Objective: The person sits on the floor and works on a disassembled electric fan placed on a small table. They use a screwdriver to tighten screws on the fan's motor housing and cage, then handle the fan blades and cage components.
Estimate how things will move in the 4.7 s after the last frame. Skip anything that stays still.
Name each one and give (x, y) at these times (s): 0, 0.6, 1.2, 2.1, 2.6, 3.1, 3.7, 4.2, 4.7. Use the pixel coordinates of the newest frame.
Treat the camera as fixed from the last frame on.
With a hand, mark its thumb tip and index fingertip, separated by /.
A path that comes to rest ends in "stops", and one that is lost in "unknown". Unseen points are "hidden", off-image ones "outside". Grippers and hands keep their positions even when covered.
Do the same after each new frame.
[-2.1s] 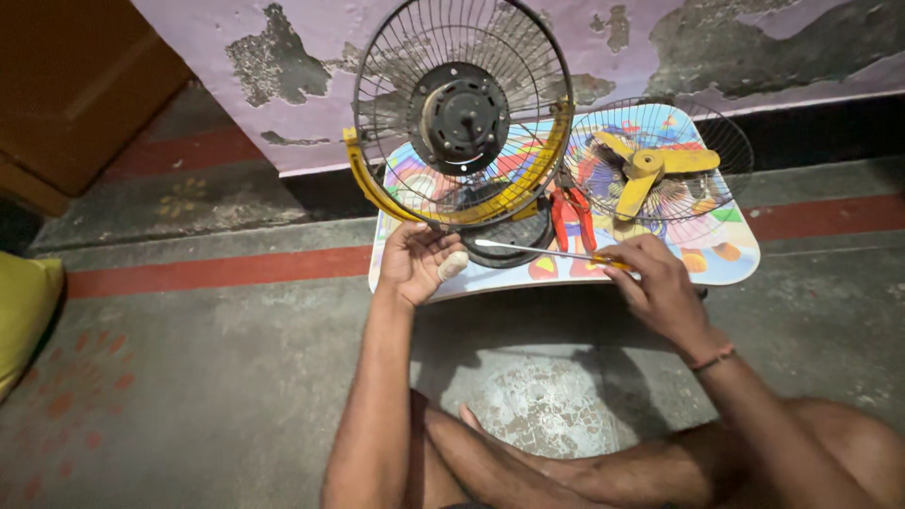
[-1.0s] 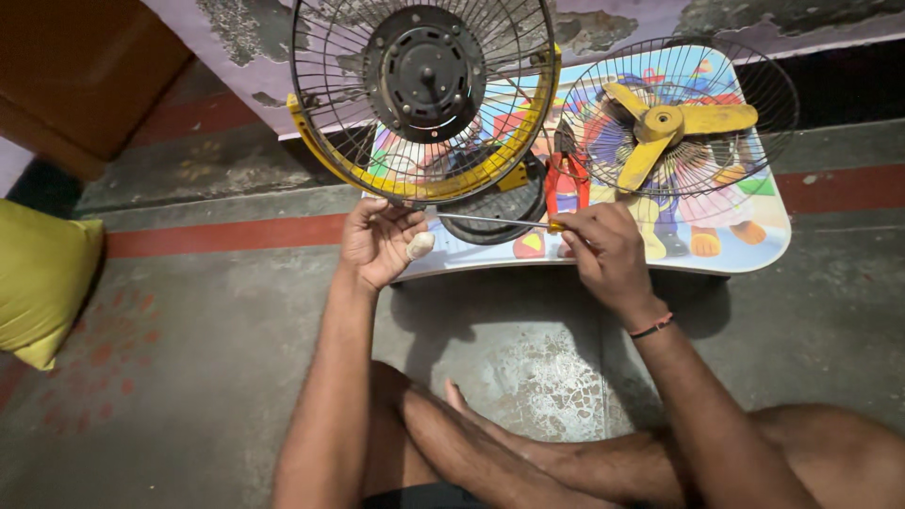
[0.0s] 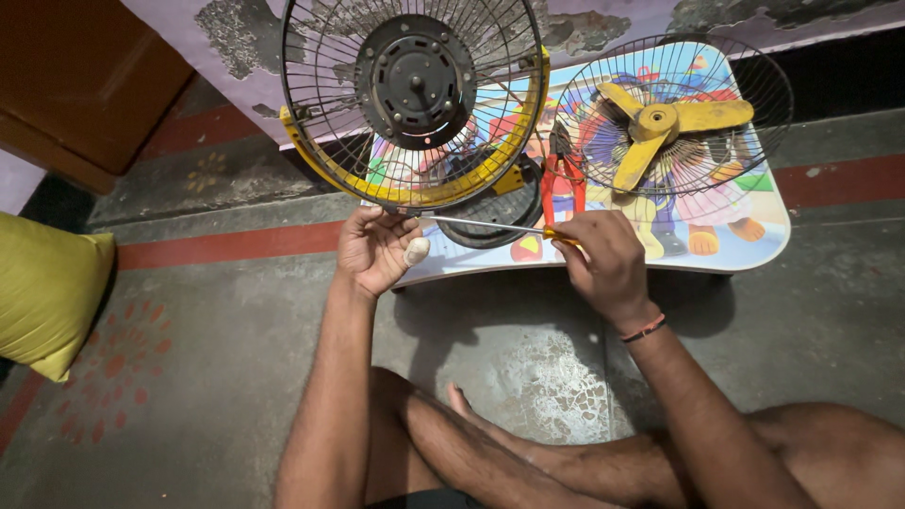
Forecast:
screwdriver with yellow handle: (512, 229) (513, 234) (506, 236) (504, 243) (504, 240) (501, 247) (550, 257) (625, 238) (522, 256)
right hand: (558, 241)/(558, 225) (554, 254)/(556, 232) (550, 255)/(552, 234) (537, 254)/(536, 251) (542, 255)/(544, 247) (529, 269)/(531, 254) (581, 267)/(579, 282) (645, 261)/(655, 265) (545, 284)/(555, 275)

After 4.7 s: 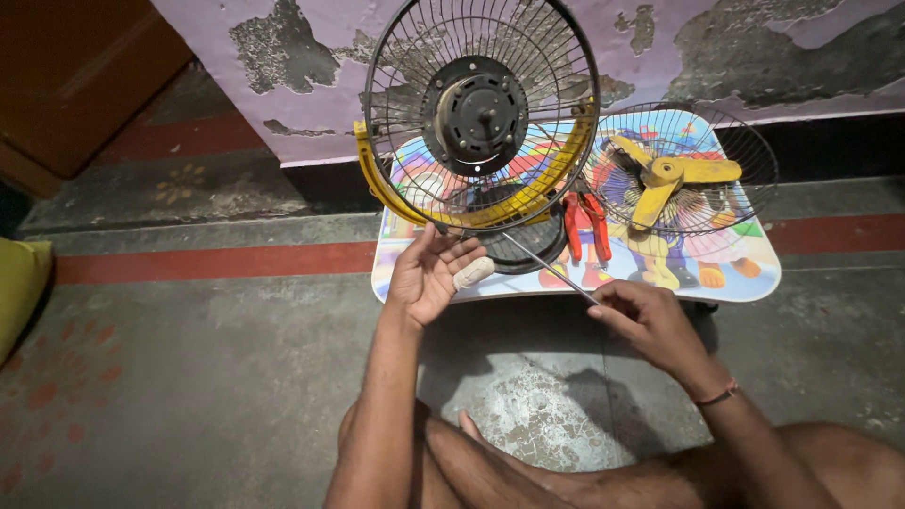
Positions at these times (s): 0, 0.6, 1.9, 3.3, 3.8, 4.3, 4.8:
screwdriver with yellow handle: (570, 284) (563, 264) (572, 263) (581, 265) (587, 263) (589, 263) (581, 267)
right hand: (595, 311)/(600, 303) (597, 286)/(598, 270) (600, 280)/(599, 263) (608, 282)/(607, 267) (613, 279)/(617, 270) (615, 276)/(624, 270) (606, 285)/(612, 270)

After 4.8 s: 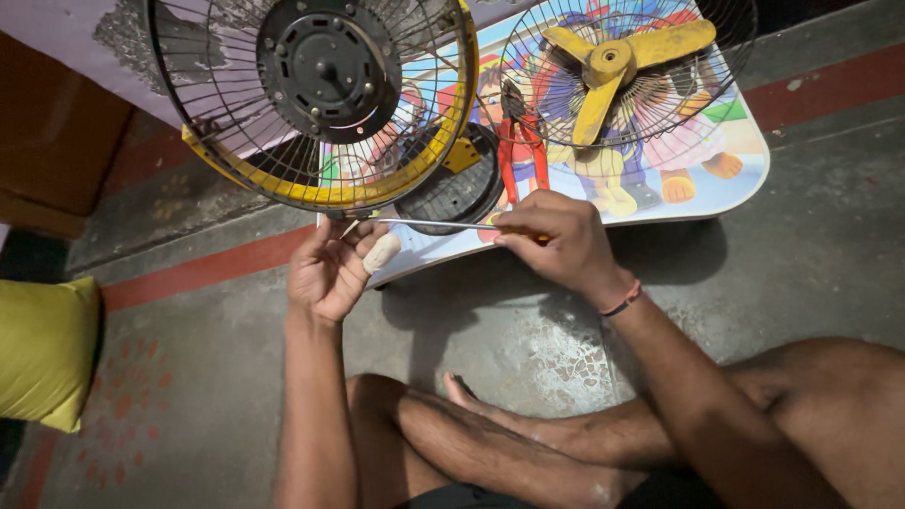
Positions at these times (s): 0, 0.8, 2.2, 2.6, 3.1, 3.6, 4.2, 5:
screwdriver with yellow handle: (467, 225) (482, 203) (416, 162) (416, 162) (401, 185) (375, 190) (371, 187) outside
black and yellow fan body with rear cage: (330, 82) (329, 85) (328, 82) (329, 81) (319, 86) (316, 85) (312, 80) (289, 73)
left hand: (321, 217)/(354, 209) (334, 225)/(334, 212) (325, 216)/(332, 216) (327, 218)/(331, 217) (325, 224)/(285, 208) (316, 213)/(303, 185) (320, 211)/(309, 200) (326, 204)/(319, 197)
right hand: (501, 238)/(502, 220) (495, 232)/(495, 209) (398, 202)/(401, 188) (396, 202)/(400, 187) (390, 209)/(389, 187) (374, 202)/(375, 189) (374, 199)/(380, 189) outside

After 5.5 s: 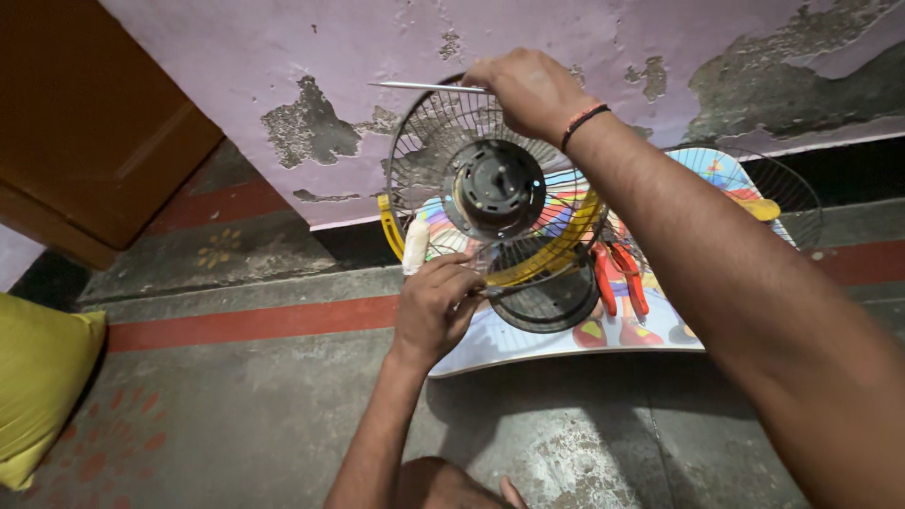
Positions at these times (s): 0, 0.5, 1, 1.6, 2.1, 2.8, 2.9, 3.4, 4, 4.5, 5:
screwdriver with yellow handle: (461, 89) (461, 112) (578, 89) (521, 258) (508, 245) (519, 236) (522, 233) (531, 214) (674, 282) (675, 298) (673, 304)
black and yellow fan body with rear cage: (495, 195) (499, 208) (506, 203) (529, 222) (523, 216) (522, 212) (523, 209) (520, 206) (526, 213) stops
left hand: (481, 297)/(477, 281) (495, 283)/(488, 269) (503, 283)/(502, 255) (502, 289)/(502, 252) (484, 278)/(472, 264) (489, 279)/(484, 270) (499, 279)/(503, 275) (493, 292)/(531, 268) (497, 294)/(529, 272) stops
right hand: (505, 91)/(470, 83) (509, 123)/(462, 120) (568, 176)/(558, 147) (542, 287)/(541, 267) (528, 277)/(528, 260) (541, 273)/(526, 259) (547, 267)/(527, 249) (551, 268)/(539, 226) (719, 311)/(693, 272) (732, 307)/(726, 301) (718, 321)/(717, 296)

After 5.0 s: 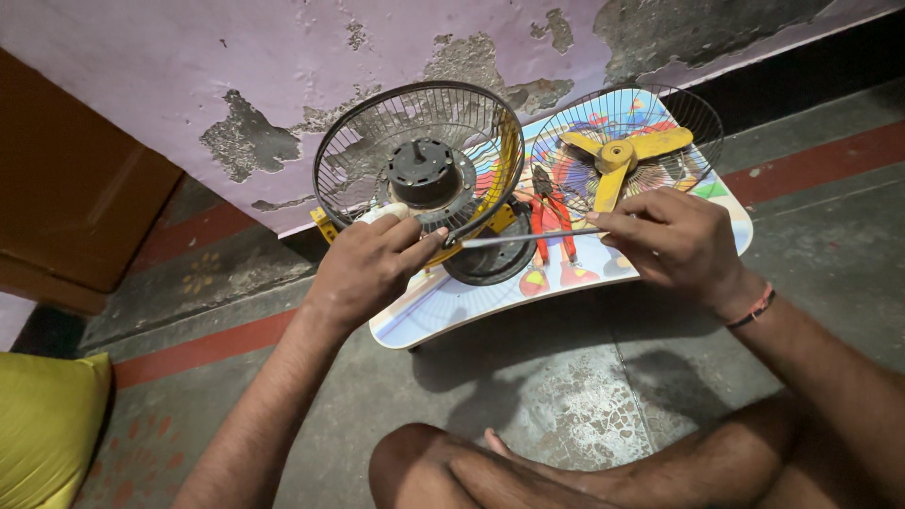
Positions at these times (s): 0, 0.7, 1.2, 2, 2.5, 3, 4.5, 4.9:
right hand: (603, 239)/(594, 218) (612, 218)/(597, 216) (605, 213)/(601, 216) (598, 227)/(590, 220) (592, 232)/(590, 222) (592, 233)/(595, 213) (592, 237)/(585, 211) (595, 229)/(591, 205)

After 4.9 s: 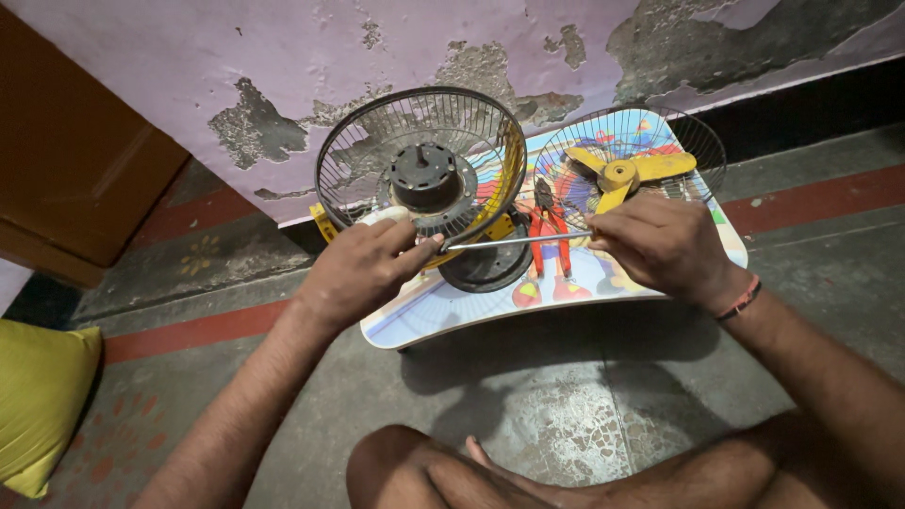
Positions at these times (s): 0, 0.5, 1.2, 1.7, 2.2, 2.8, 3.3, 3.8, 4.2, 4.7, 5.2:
screwdriver with yellow handle: (552, 238) (551, 238) (549, 247) (537, 268) (573, 270) (558, 272) (570, 266) (566, 255) (559, 244) stops
left hand: (407, 264)/(435, 239) (407, 260)/(435, 237) (407, 259)/(431, 239) (405, 264)/(424, 238) (401, 254)/(423, 225) (416, 263)/(416, 226) (414, 244)/(459, 232) (411, 239)/(450, 230) (409, 230)/(440, 226) (416, 237)/(453, 232) (413, 233)/(457, 237)
right hand: (594, 248)/(593, 223) (590, 249)/(590, 226) (586, 256)/(590, 239) (581, 269)/(574, 295) (616, 285)/(606, 293) (602, 296)/(592, 269) (613, 278)/(612, 255) (605, 272)/(608, 246) (598, 259)/(606, 236) (597, 257)/(601, 236) (596, 255)/(598, 235)

